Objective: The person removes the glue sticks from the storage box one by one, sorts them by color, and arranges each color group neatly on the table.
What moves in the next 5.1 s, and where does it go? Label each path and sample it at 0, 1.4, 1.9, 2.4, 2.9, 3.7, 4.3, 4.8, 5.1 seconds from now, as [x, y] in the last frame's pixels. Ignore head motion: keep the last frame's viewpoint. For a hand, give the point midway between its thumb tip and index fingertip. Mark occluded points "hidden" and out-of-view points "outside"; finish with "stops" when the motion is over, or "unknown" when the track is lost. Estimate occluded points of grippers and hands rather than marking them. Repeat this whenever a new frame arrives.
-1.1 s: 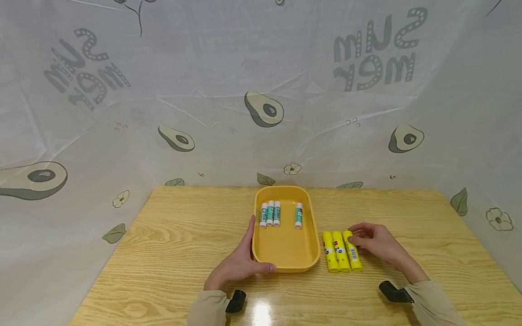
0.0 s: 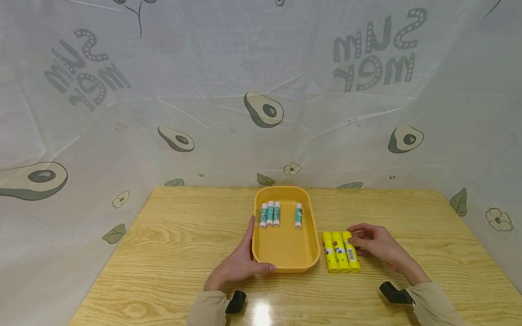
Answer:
green and white glue stick: [299, 215] [299, 215] [299, 215] [299, 215] [299, 215] [299, 215] [298, 213] [290, 216] [286, 216]
right hand: [353, 235] [359, 224] [349, 210] [334, 206] [318, 204] [293, 205] [291, 209] [287, 210] [285, 208]

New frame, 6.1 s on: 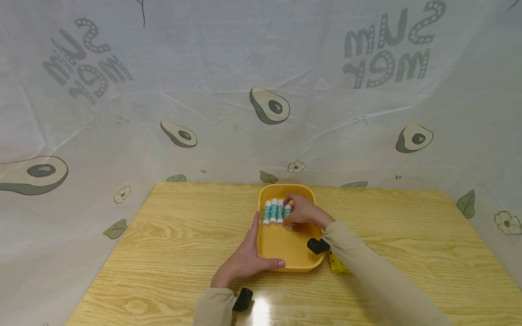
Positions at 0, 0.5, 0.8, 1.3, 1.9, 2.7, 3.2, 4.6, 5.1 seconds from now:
green and white glue stick: [288, 216] [289, 217] [288, 215] [287, 210] [291, 200] [309, 201] [323, 204] [333, 212] [329, 214]
right hand: [288, 215] [289, 216] [290, 211] [287, 206] [292, 196] [311, 194] [326, 198] [336, 206] [331, 209]

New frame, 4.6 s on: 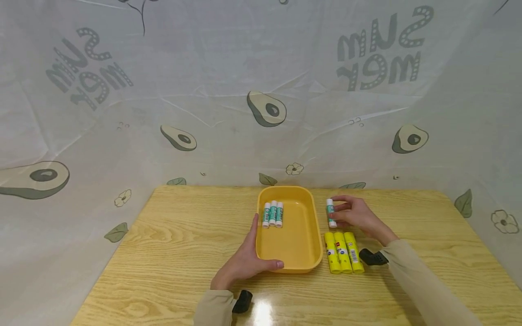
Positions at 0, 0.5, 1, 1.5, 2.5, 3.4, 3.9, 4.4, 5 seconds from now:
right hand: [334, 207] [329, 210] [328, 211] [329, 211] [334, 209] [322, 190] [303, 193] [291, 200] [284, 202]

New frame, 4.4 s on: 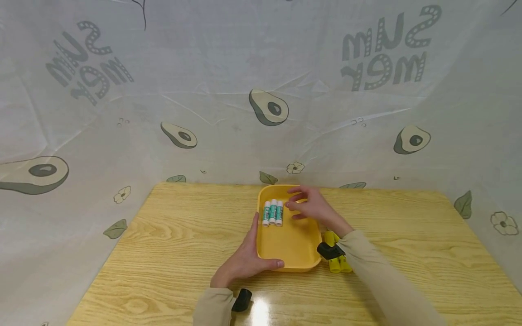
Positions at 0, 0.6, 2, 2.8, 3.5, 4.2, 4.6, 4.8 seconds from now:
green and white glue stick: [279, 213] [279, 213] [281, 214] [284, 208] [296, 201] [323, 201] [333, 207] [335, 209]
right hand: [292, 199] [285, 201] [283, 211] [286, 202] [299, 194] [325, 193] [335, 198] [337, 201]

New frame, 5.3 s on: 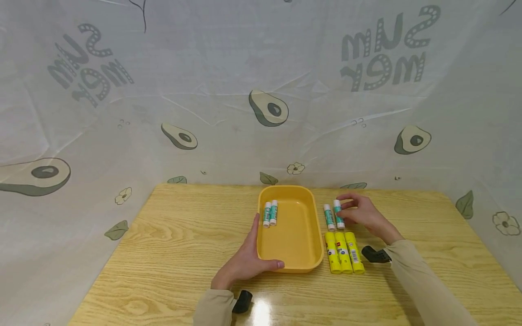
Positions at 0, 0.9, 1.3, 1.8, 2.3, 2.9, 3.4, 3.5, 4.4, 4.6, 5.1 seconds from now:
right hand: [340, 206] [340, 211] [340, 211] [340, 211] [342, 210] [337, 194] [326, 189] [324, 188] [295, 189] [290, 191] [282, 198]

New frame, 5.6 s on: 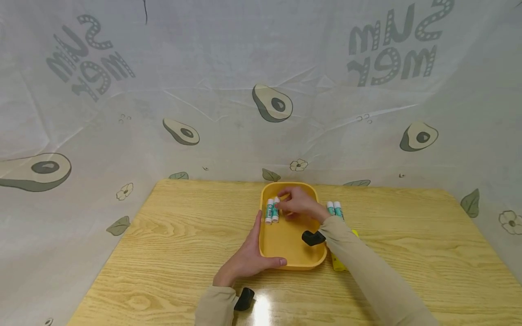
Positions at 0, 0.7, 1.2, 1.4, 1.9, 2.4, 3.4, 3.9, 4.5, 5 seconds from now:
green and white glue stick: [276, 209] [276, 212] [277, 212] [277, 213] [279, 213] [282, 211] [289, 208] [296, 206] [307, 207] [320, 209]
right hand: [282, 202] [280, 206] [280, 207] [279, 209] [280, 208] [284, 205] [291, 200] [297, 199] [309, 199] [323, 200]

